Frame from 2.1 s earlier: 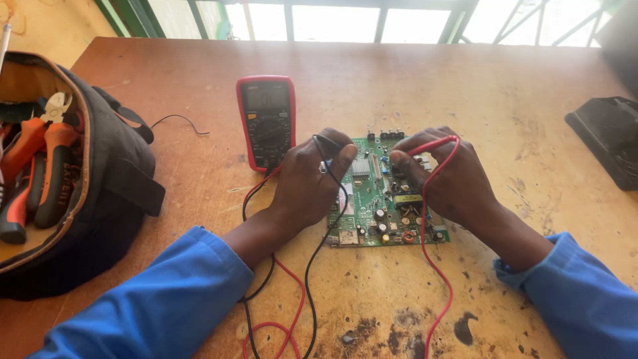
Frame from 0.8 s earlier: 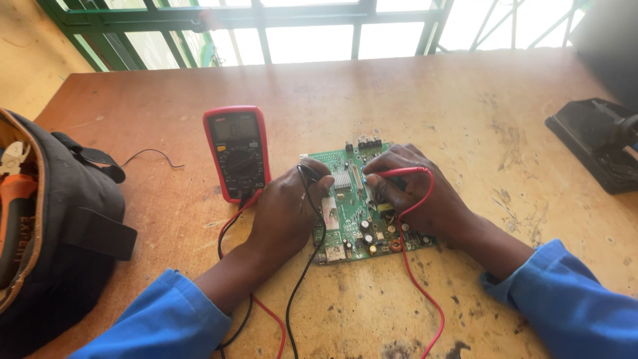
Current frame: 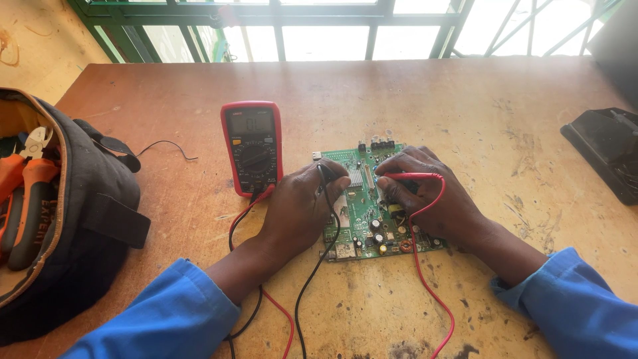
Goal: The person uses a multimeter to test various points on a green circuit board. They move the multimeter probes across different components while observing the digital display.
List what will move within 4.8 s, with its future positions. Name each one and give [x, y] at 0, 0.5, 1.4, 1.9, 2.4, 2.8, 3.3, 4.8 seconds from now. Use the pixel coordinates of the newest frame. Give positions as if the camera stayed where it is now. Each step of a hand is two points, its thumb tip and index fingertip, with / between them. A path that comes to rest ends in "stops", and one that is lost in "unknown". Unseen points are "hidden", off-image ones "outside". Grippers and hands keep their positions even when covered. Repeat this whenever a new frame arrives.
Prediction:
red multimeter probe: [409, 177] [412, 174] [414, 176] [442, 215] [426, 149] [411, 145] [413, 145] [408, 147]
black multimeter probe: [327, 173] [326, 171] [320, 170] [333, 225] [335, 165] [338, 160] [331, 160] [329, 147]
left hand: [345, 171]/[346, 174] [343, 168]/[345, 172] [342, 171]/[345, 171] [356, 226]/[354, 211] [356, 172]/[350, 169] [357, 168]/[353, 170] [348, 165]/[346, 167] [349, 160]/[344, 162]
right hand: [379, 178]/[375, 173] [377, 180]/[373, 170] [379, 177]/[376, 170] [397, 210]/[398, 196] [383, 156]/[390, 160] [375, 156]/[383, 166] [379, 154]/[384, 163] [379, 155]/[376, 158]

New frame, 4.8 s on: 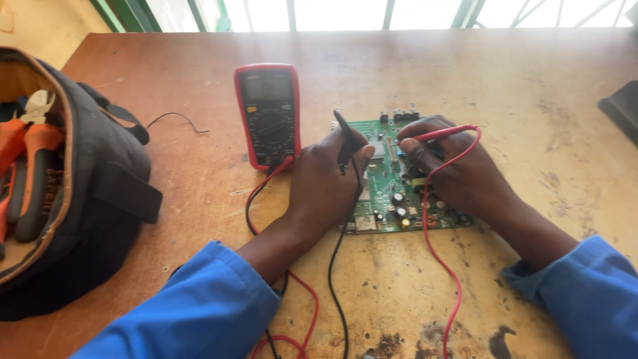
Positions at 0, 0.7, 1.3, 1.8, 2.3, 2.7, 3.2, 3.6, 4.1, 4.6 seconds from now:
left hand: [370, 148]/[363, 150] [370, 150]/[364, 155] [371, 151]/[365, 155] [372, 151]/[366, 155] [374, 151]/[368, 155] [376, 151]/[369, 155] [370, 133]/[369, 151] [373, 139]/[369, 149] stops

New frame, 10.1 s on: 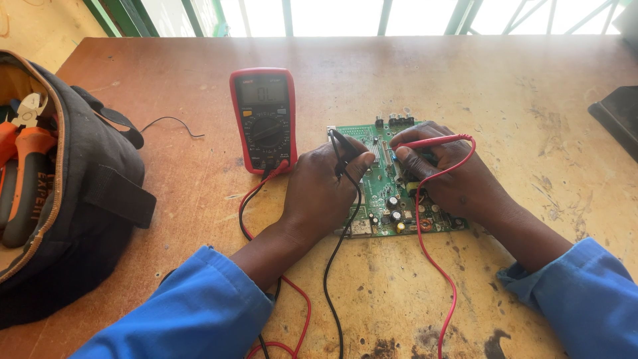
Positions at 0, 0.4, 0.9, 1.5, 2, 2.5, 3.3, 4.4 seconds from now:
black multimeter probe: [345, 145] [346, 148] [345, 149] [344, 148] [332, 140] [337, 143] stops
left hand: [368, 149]/[367, 154] [368, 148]/[366, 152] [366, 148]/[367, 150] [365, 147]/[366, 150] [354, 138]/[356, 142] stops

